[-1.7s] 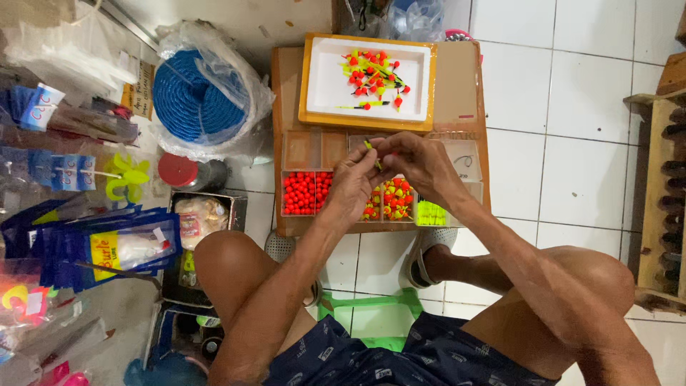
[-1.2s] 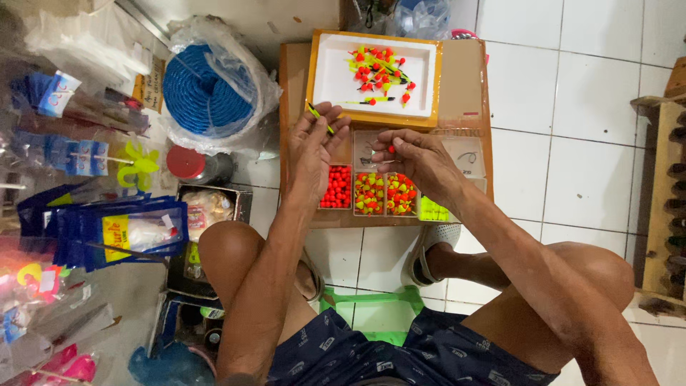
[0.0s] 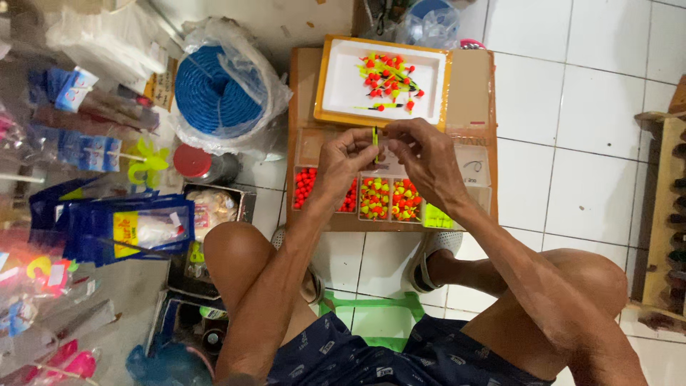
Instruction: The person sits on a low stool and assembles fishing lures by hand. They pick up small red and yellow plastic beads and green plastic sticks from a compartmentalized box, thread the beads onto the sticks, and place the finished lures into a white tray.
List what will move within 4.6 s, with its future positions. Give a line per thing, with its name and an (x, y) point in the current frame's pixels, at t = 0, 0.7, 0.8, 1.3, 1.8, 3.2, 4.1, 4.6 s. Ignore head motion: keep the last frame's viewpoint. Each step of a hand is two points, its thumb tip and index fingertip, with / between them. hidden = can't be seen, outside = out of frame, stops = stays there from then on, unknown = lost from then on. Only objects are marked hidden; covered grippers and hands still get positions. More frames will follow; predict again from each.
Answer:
yellow-green stick with black tip: (375, 140) (390, 151) (389, 149) (404, 166) (408, 171) hidden hidden hidden
yellow-green stick with black tip: hidden (427, 154) (436, 177) hidden hidden hidden hidden hidden
left hand: (379, 146)/(379, 132) (387, 158)/(390, 152) (390, 158)/(393, 147) (405, 172)/(407, 153) (410, 171)/(406, 165) (413, 179)/(420, 176) (411, 181)/(417, 182) (411, 184)/(417, 185)
right hand: (391, 140)/(387, 129) (431, 140)/(431, 135) (439, 156)/(436, 148) (441, 204)/(443, 200) (428, 196)/(424, 186) (442, 162)/(441, 157) (400, 106)/(400, 98) (400, 98)/(403, 101)

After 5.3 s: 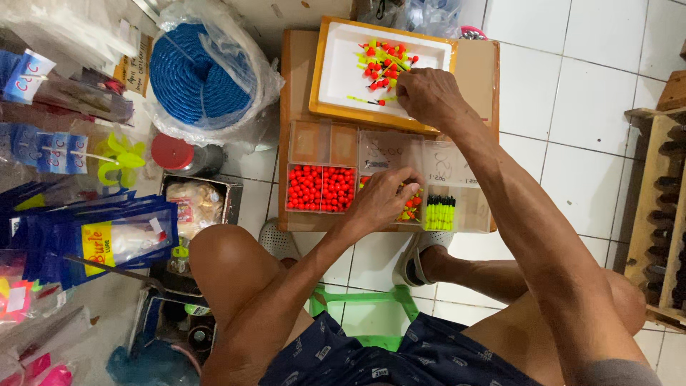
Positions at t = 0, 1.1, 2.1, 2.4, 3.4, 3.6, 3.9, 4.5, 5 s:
yellow-green stick with black tip: hidden hidden (427, 165) (417, 163) (427, 174) (429, 174) (432, 177) (438, 183) hidden
yellow-green stick with black tip: hidden hidden (444, 172) (462, 191) hidden hidden hidden hidden hidden
left hand: (415, 188)/(420, 187) (412, 177)/(419, 174) (421, 175)/(421, 172) (410, 169)/(410, 168) (424, 183)/(425, 179) (426, 186)/(427, 181) (426, 189)/(428, 184) (434, 197)/(436, 193) (428, 184)/(432, 176)
right hand: (406, 92)/(406, 96) (430, 181)/(428, 174) (452, 165)/(450, 165) (463, 188)/(469, 173) (456, 204)/(453, 202) (458, 200)/(453, 199) (455, 209)/(441, 199) (451, 188)/(449, 171) (454, 200)/(456, 191)

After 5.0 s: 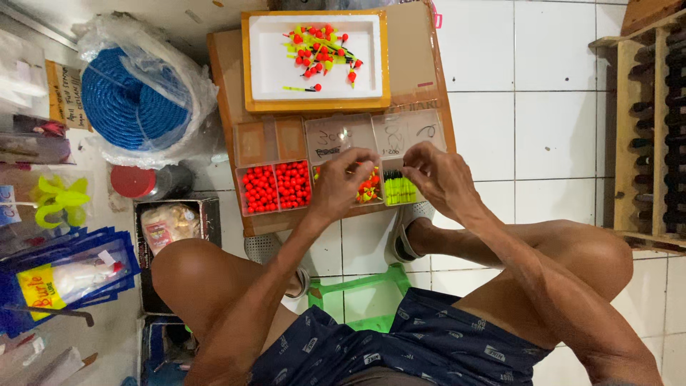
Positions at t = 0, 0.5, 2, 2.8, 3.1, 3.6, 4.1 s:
left hand: (373, 162)/(377, 153) (373, 167)/(381, 162) (412, 243)/(408, 244) (400, 240)/(403, 245) (392, 240)/(400, 237) (389, 237)/(397, 234) (393, 234)/(397, 240)
right hand: (404, 173)/(405, 163) (394, 136)/(390, 126) (347, 119)/(346, 123) (349, 54)/(338, 60) (343, 70)/(316, 69) (343, 70)/(331, 64) (338, 65)/(330, 63)

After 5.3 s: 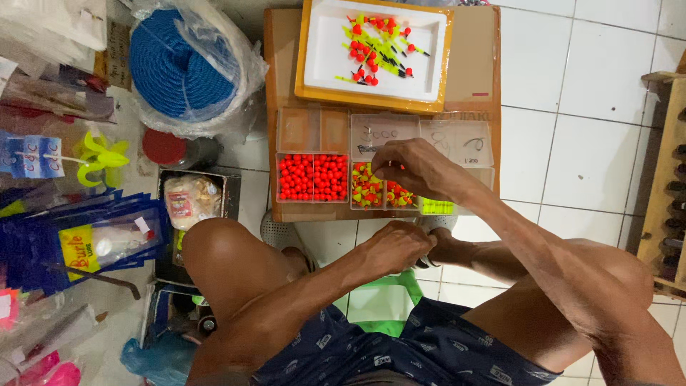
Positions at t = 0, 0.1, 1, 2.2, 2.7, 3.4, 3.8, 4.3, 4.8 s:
left hand: (419, 250)/(421, 249) (423, 248)/(424, 249) (356, 134)/(367, 101) (355, 141)/(364, 122) (359, 151)/(367, 123) (356, 145)/(364, 126) (357, 150)/(365, 126) stops
right hand: (378, 173)/(373, 175) (383, 168)/(378, 168) (412, 83)/(376, 76) (390, 55)/(362, 52) (377, 56)/(352, 52) (370, 50)/(360, 45) (364, 65)/(354, 59) (353, 54)/(351, 49) (345, 67)/(338, 63)

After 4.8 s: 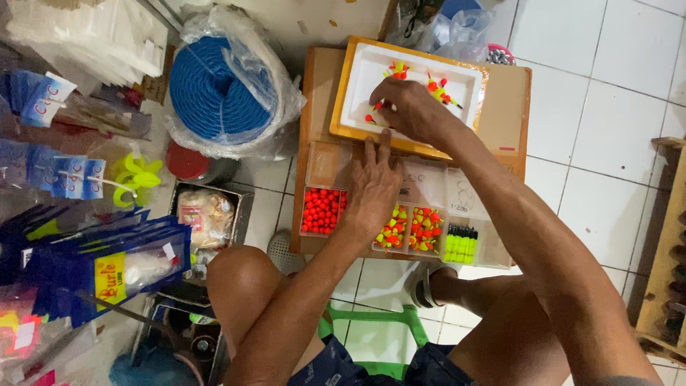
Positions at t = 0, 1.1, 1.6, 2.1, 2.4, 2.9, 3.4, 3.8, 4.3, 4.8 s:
handful of red beads: hidden (412, 85) (407, 96) (400, 111) (348, 188) hidden hidden hidden (343, 186) (339, 196)
left hand: (383, 190)/(395, 162) (388, 186)/(393, 166) (380, 186)/(392, 167) (457, 267)/(456, 267) (450, 294)/(457, 301) (449, 283)/(444, 290) (445, 289)/(442, 295) (435, 296)/(444, 297) (434, 292)/(441, 294) (436, 290)/(439, 293)
right hand: (381, 109)/(375, 105) (409, 86)/(405, 88) (404, 106)/(393, 102) (401, 105)/(397, 108) (341, 197)/(332, 189) (322, 203)/(316, 199) (323, 192)/(323, 198) (325, 197)/(313, 191) (329, 190)/(324, 190) (338, 200)/(326, 200)

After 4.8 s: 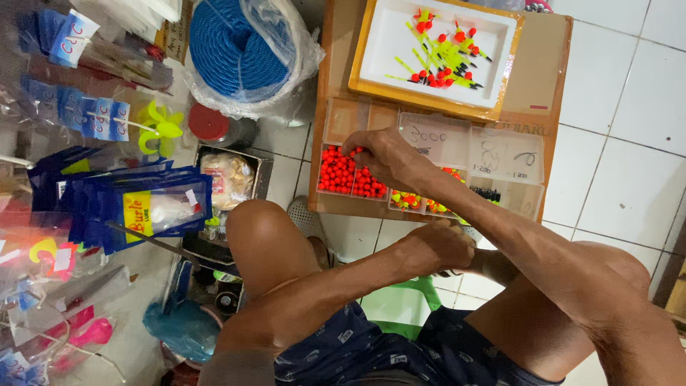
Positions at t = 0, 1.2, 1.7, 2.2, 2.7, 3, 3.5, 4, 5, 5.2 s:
handful of red and yellow beads: hidden (423, 19) (423, 19) (423, 19) hidden hidden hidden hidden (441, 37) (452, 30)
left hand: (454, 254)/(456, 257) (459, 248)/(462, 250) (461, 245)/(460, 249) (437, 147)/(457, 124) (425, 138)/(430, 105) (417, 140)/(430, 106) (419, 136)/(430, 106) (423, 127)/(429, 101) (431, 122)/(434, 98) (430, 89)/(439, 73)
right hand: (356, 155)/(344, 155) (368, 148)/(360, 150) (476, 54)/(467, 47) (454, 55)/(426, 23) (445, 44)/(423, 40) (477, 26)/(441, 18) (470, 27)/(433, 13) (454, 38)/(423, 27) (433, 50)/(431, 37) (443, 43)/(442, 23)

